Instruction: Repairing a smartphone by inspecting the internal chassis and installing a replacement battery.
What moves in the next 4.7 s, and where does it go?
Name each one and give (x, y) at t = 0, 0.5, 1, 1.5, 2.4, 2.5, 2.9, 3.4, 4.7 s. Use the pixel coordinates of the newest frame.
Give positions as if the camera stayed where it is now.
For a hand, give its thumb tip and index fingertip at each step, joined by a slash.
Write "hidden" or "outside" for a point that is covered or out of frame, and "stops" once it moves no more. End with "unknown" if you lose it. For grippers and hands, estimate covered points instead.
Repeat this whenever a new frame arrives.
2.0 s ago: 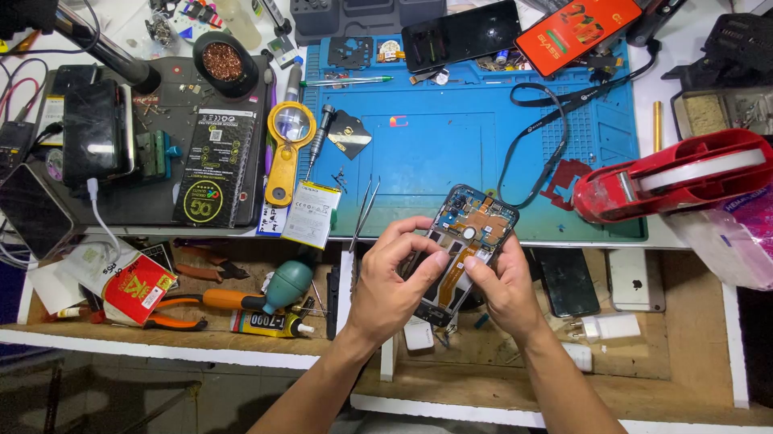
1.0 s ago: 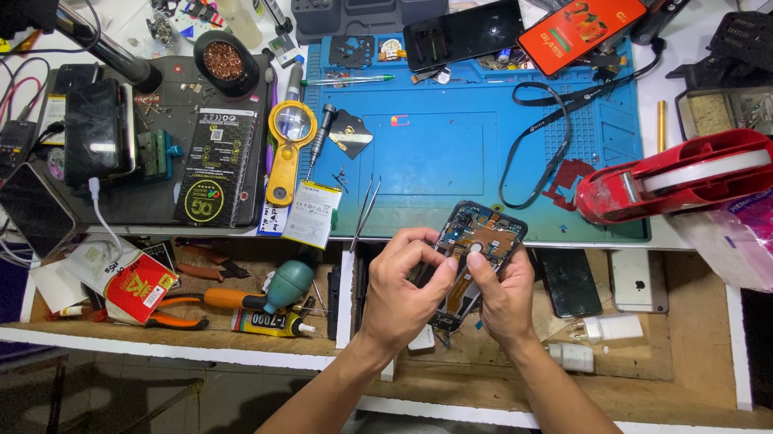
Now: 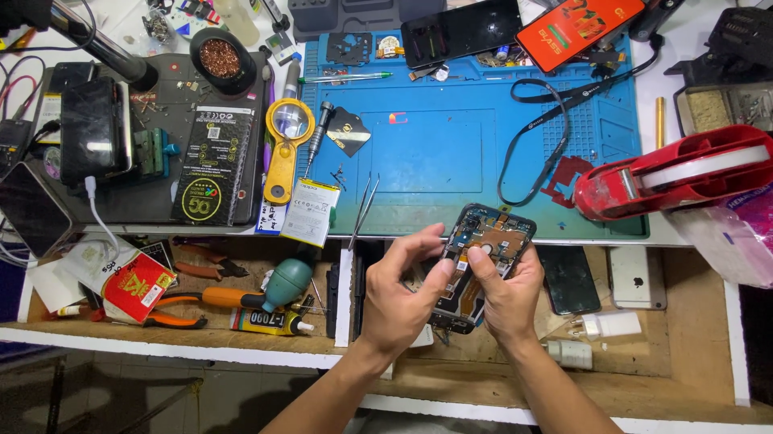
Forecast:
opened smartphone chassis with exposed circuit board: (477, 268) (474, 270) (474, 271) (472, 272) (471, 272) (472, 272) (474, 272) (478, 263) (454, 274)
left hand: (449, 262)/(443, 241) (462, 252)/(460, 225) (459, 251)/(457, 226) (463, 255)/(458, 224) (460, 253)/(458, 220) (461, 255)/(459, 220) (463, 255)/(461, 222) (460, 280)/(457, 225) (443, 266)/(441, 237)
right hand: (468, 244)/(488, 242) (465, 249)/(481, 243) (464, 253)/(479, 246) (463, 249)/(479, 246) (466, 249)/(479, 242) (463, 248)/(478, 239) (466, 247)/(481, 239) (479, 241)/(490, 226) (440, 279)/(459, 236)

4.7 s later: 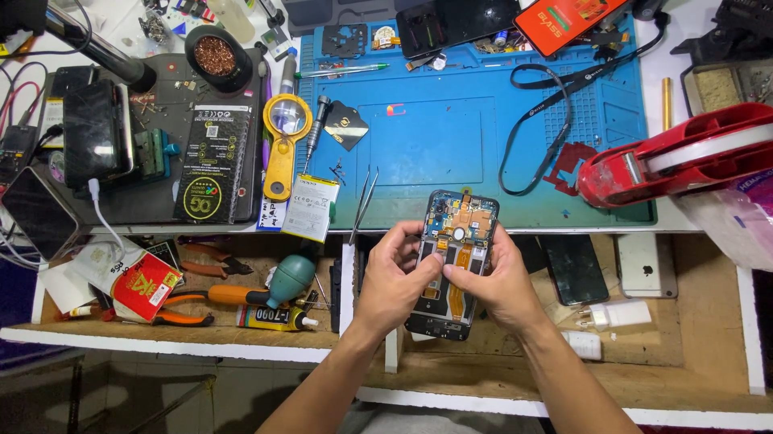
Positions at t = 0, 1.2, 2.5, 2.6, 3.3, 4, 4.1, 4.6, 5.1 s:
opened smartphone chassis with exposed circuit board: (452, 265) (453, 265) (451, 271) (452, 270) (450, 272) (458, 281) stops
left hand: (439, 257)/(438, 229) (443, 267)/(443, 233) (445, 266)/(446, 238) (448, 266)/(448, 240) (443, 267)/(445, 240) (452, 277)/(451, 247) stops
right hand: (437, 270)/(456, 226) (433, 271)/(456, 229) (434, 266)/(451, 230) (435, 264)/(454, 231) (437, 257)/(453, 236) (465, 237)/(463, 241) (466, 237)/(464, 241) (463, 237)/(460, 236) (454, 245)/(455, 237)

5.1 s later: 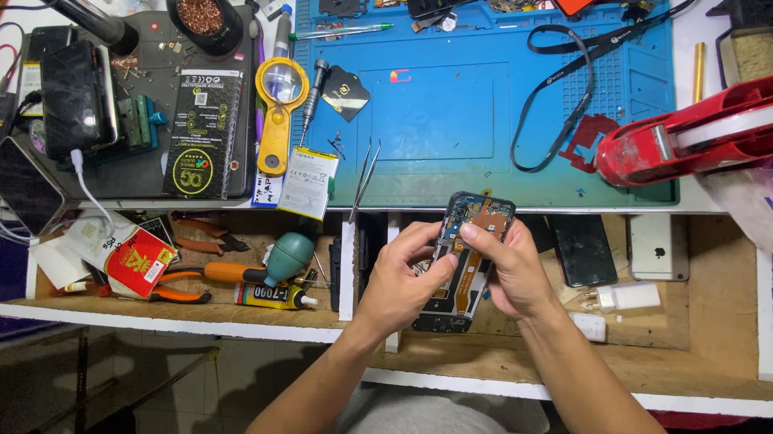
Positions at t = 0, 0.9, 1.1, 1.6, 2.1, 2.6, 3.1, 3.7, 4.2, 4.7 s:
opened smartphone chassis with exposed circuit board: (463, 263) (373, 286) (277, 340) (422, 264) (476, 262) (480, 264) (479, 261) (478, 261) (480, 261) (527, 276)
left hand: (455, 260)/(459, 224) (363, 280)/(355, 244) (256, 337)/(240, 307) (415, 255)/(409, 221) (467, 257)/(471, 254) (475, 265)/(480, 249) (461, 268)/(455, 215) (458, 278)/(459, 218) (451, 282)/(457, 226) (490, 365)/(504, 291)
right hand: (461, 226)/(462, 217) (366, 246)/(363, 235) (258, 303)/(258, 301) (417, 225)/(423, 220) (478, 222)/(481, 211) (482, 221)/(487, 211) (484, 221)/(489, 216) (484, 221)/(490, 213) (490, 221)/(493, 210) (550, 236)/(538, 227)

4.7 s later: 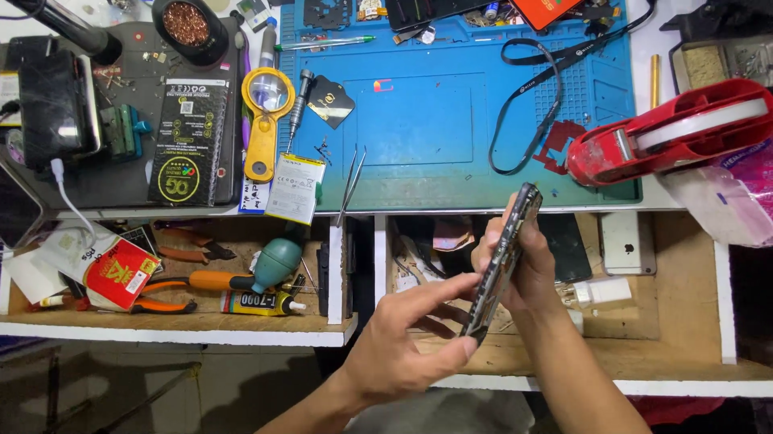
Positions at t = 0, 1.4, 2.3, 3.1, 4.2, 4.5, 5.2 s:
opened smartphone chassis with exposed circuit board: (501, 263) (456, 255) (452, 259) (447, 263) stops
left hand: (469, 344)/(479, 276) (440, 266)/(437, 233) (441, 267)/(438, 239) (436, 259)/(432, 242) (432, 262)/(435, 255) (432, 263)/(437, 253) (425, 264)/(405, 218)
right hand: (522, 227)/(510, 219) (455, 218)/(462, 217) (453, 223)/(459, 216) (445, 230)/(453, 223) (439, 231)/(449, 222) stops

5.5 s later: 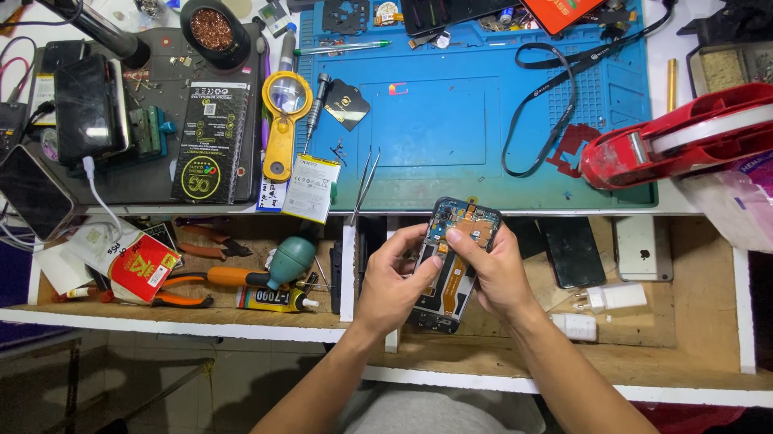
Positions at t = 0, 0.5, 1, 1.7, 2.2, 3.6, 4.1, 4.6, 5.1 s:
left hand: (438, 258)/(435, 223) (437, 263)/(434, 228) (441, 261)/(436, 227) (438, 261)/(440, 255) (430, 276)/(442, 252) (432, 267)/(441, 260) (430, 259)/(419, 250) (431, 261)/(442, 250) (428, 264)/(439, 248)

